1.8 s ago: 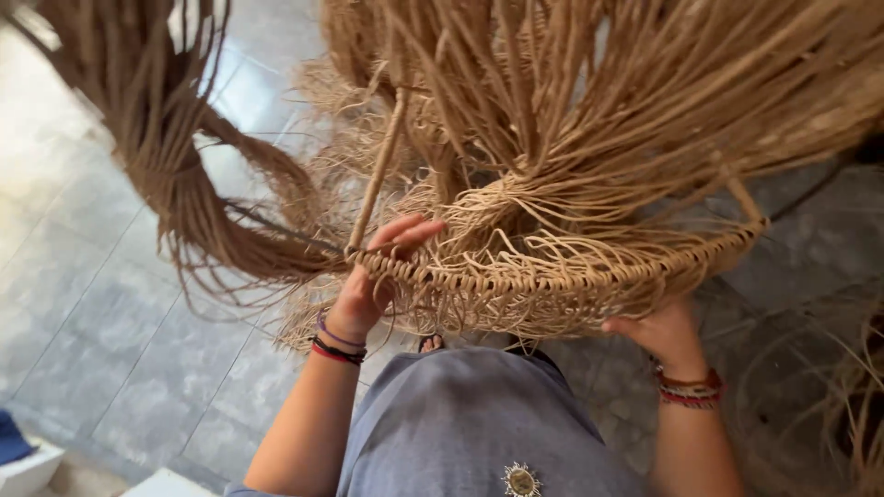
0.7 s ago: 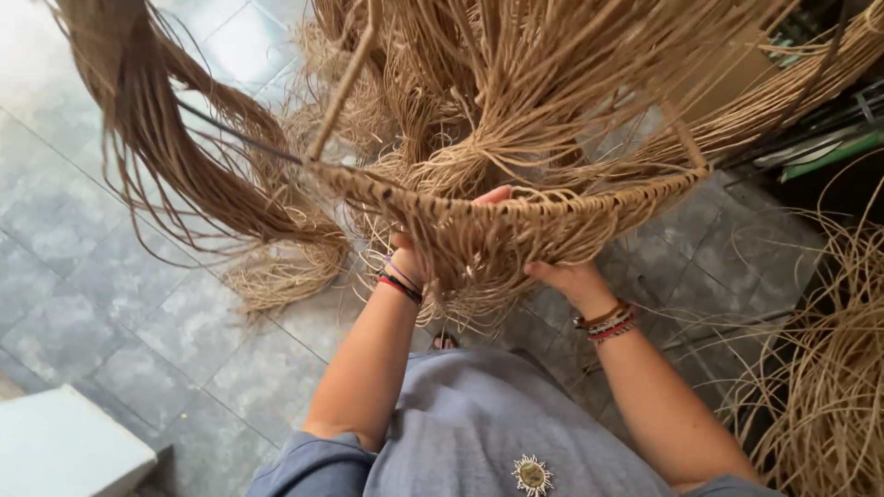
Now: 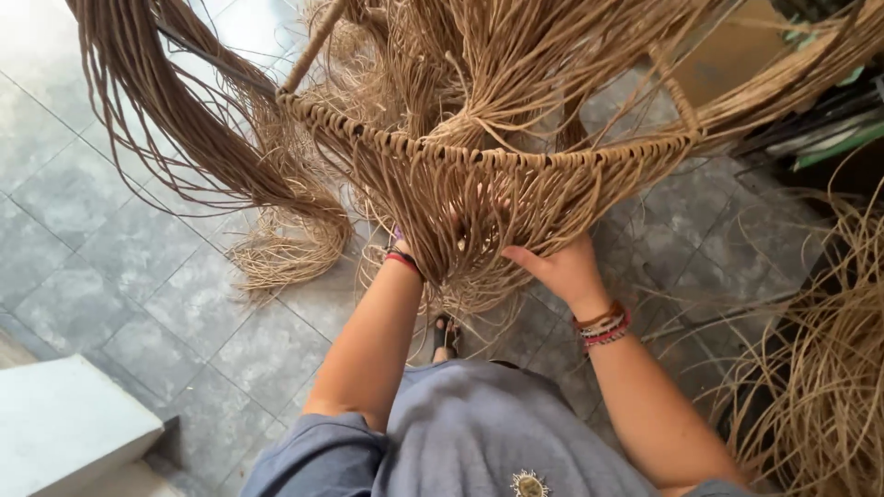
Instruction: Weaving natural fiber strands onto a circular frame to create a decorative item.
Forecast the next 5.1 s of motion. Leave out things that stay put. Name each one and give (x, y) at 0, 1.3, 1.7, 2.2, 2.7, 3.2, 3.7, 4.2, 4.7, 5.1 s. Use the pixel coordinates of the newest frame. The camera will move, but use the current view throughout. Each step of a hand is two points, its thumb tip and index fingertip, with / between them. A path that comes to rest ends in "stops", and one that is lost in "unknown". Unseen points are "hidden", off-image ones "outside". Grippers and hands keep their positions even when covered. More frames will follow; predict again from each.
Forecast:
circular metal frame with woven fibers: (483, 110) (422, 248) (472, 242) (505, 251) (457, 255) stops
fan of knotted fiber strands: (477, 214) (445, 272) (468, 244) (472, 236) (427, 223) (427, 237) (442, 229) (445, 242) (455, 236) (446, 229)
short fiber tie strand: hidden hidden hidden hidden (492, 348) (482, 344) (473, 341) (477, 352) (481, 364) hidden
left hand: (428, 148)/(467, 125) (333, 421)/(420, 346) (496, 382)/(443, 314) (505, 373)/(484, 337) (445, 363)/(434, 320) (449, 377)/(438, 324) (467, 362)/(446, 307) (479, 385)/(466, 325) (474, 370)/(462, 323) (467, 370)/(456, 327)
right hand: (500, 253)/(532, 203) (458, 378)/(470, 317) (469, 365)/(470, 318) (446, 349)/(473, 328) (510, 354)/(510, 343) (531, 235)/(551, 214) (470, 344)/(473, 347) (466, 362)/(467, 340) (472, 364)/(490, 369) (483, 335)/(485, 356)

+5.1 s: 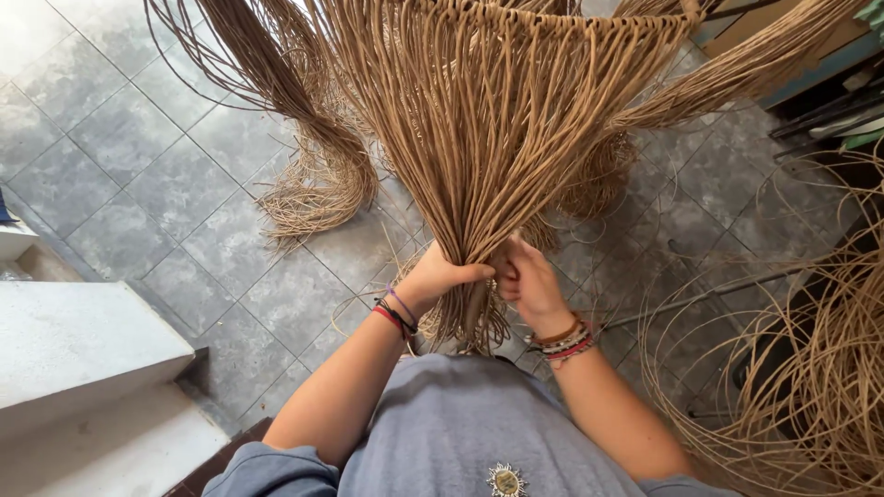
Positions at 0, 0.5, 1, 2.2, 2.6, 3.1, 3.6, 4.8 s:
fan of knotted fiber strands: (483, 138) (494, 163) (509, 154) (504, 149) (490, 147) (497, 127) (519, 126) (509, 130)
short fiber tie strand: hidden hidden hidden hidden (469, 269) (494, 261) (501, 257) (487, 261)
left hand: (493, 275)/(485, 238) (430, 258)/(478, 252) (469, 234)/(463, 224) (439, 254)/(432, 263) (421, 256)/(412, 267) (470, 271)/(464, 279) (493, 246)/(490, 257) (489, 245)/(502, 249)
right hand: (511, 246)/(511, 264) (519, 232)/(504, 244) (526, 227)/(516, 240) (528, 252)/(529, 260) (523, 267)/(530, 279) (502, 260)/(504, 291) (526, 252)/(513, 263) (503, 264)/(499, 267)

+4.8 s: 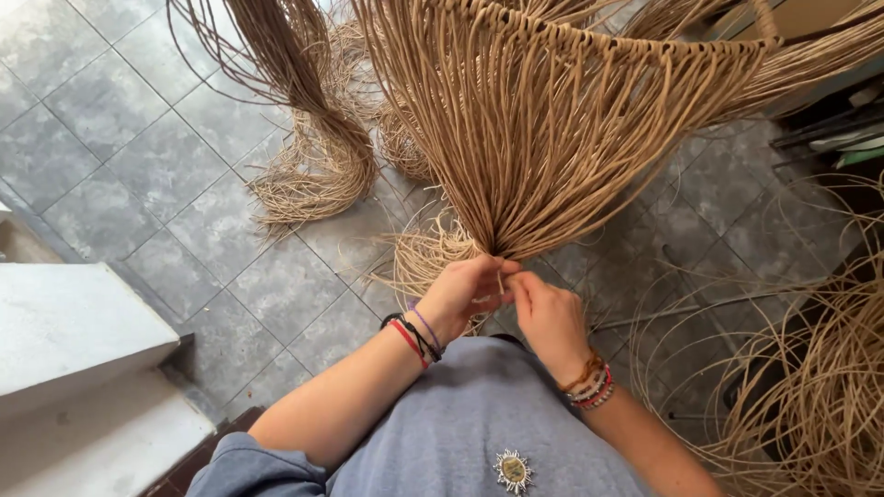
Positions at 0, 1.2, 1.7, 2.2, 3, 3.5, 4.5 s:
fan of knotted fiber strands: (532, 145) (525, 139) (515, 135) (499, 132) (493, 129) (509, 131) (498, 125)
short fiber tie strand: (500, 280) (498, 251) (487, 245) (468, 251) (456, 259) (474, 255) (465, 246)
left hand: (503, 264)/(516, 268) (500, 266)/(505, 256) (484, 256)/(480, 257) (459, 254)/(462, 254) (441, 255)/(444, 247) (471, 257)/(463, 258) (459, 255)/(453, 252)
right hand: (516, 285)/(512, 287) (507, 252)/(506, 251) (499, 255)/(490, 249) (476, 257)/(473, 256) (466, 258)/(459, 252) (483, 257)/(480, 257) (477, 248)/(471, 244)

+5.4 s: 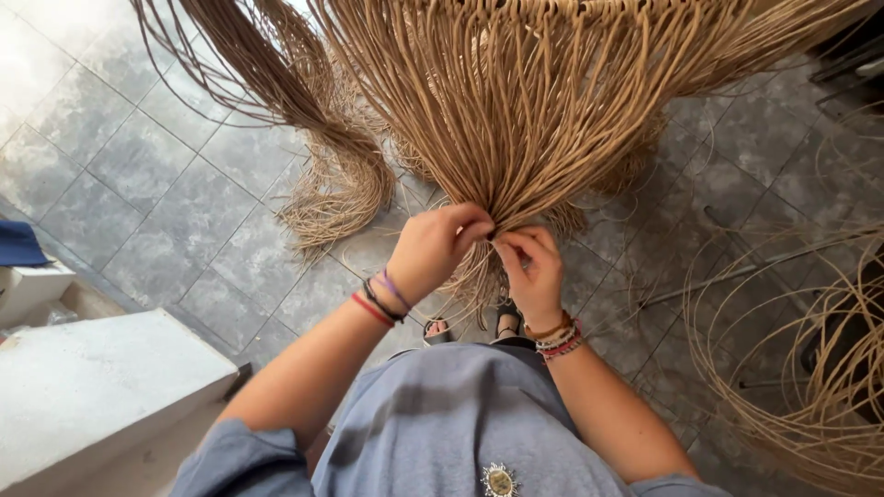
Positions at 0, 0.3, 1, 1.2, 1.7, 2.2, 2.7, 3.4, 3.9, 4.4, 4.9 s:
fan of knotted fiber strands: (511, 110) (517, 110) (529, 102) (522, 111) (503, 109) (499, 98) (496, 106) (497, 112) (522, 109) stops
short fiber tie strand: (492, 236) (508, 234) (541, 221) (535, 222) (518, 216) (504, 215) (499, 210) (476, 230) (490, 226) stops
left hand: (492, 229)/(488, 227) (502, 239)/(507, 233) (537, 226)/(533, 227) (531, 222)/(528, 224) (506, 214)/(507, 218) (495, 210)/(493, 216) (488, 206)/(486, 212) (471, 233)/(470, 222) (491, 231)/(484, 232) (491, 228)/(487, 226) (484, 225)/(487, 220)
right hand: (500, 239)/(498, 232) (514, 237)/(515, 230) (536, 233)/(541, 233) (531, 233)/(533, 230) (514, 232)/(519, 225) (506, 219)/(502, 221) (497, 216)/(497, 213) (485, 233)/(487, 227) (498, 229)/(499, 222) stops

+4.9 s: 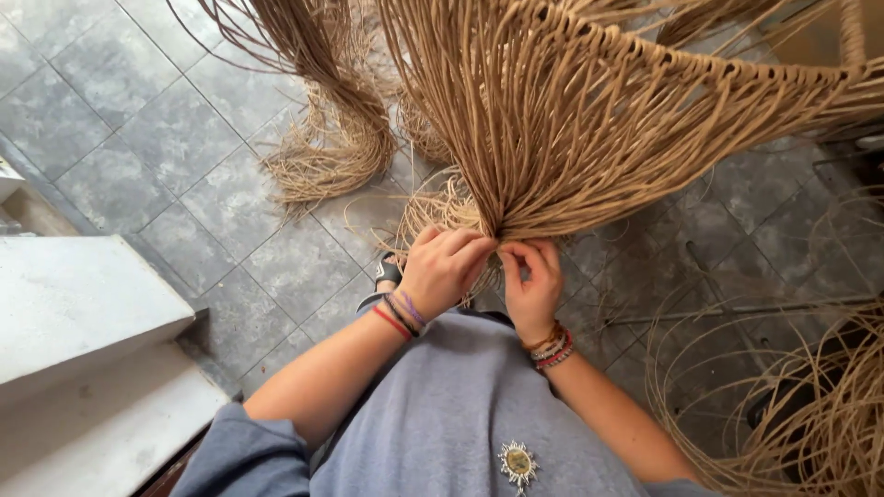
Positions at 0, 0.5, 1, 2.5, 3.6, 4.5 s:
fan of knotted fiber strands: (559, 138) (555, 137) (560, 127) (565, 133) (552, 136) outside
short fiber tie strand: (497, 246) (501, 242) (495, 247) (498, 240) (490, 246) (501, 212)
left hand: (488, 250)/(492, 245) (495, 246)/(489, 243) (491, 257)/(482, 256) (490, 245)/(484, 248) (485, 248)/(481, 247) (479, 220)/(475, 220)
right hand: (505, 250)/(506, 246) (508, 247)/(511, 245) (503, 250)/(504, 247) (503, 248)/(501, 246) (500, 252)/(504, 247) (520, 228)/(520, 220)

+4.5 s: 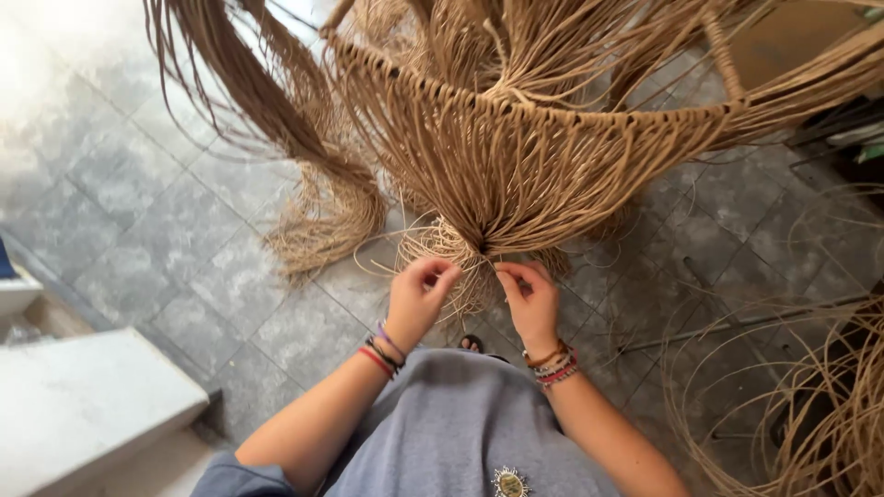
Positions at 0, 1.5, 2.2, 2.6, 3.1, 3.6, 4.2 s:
circular metal frame with woven fibers: (532, 83) outside outside outside outside stops
long tied bundle of fiber strands: (815, 83) (815, 83) (815, 83) (656, 146) (670, 151) (639, 153) (655, 147)
left hand: (461, 271)/(458, 271) (726, 130)/(741, 95) (567, 103)/(560, 103) (540, 109)/(536, 104) (708, 236)/(671, 141) (702, 214)/(702, 179) (769, 208)/(755, 184)
right hand: (502, 272)/(501, 265) (768, 204)/(763, 197) (645, 203)/(750, 162) (605, 195)/(700, 148) (608, 204)/(652, 187) (686, 236)/(726, 178) (638, 265)/(641, 258)

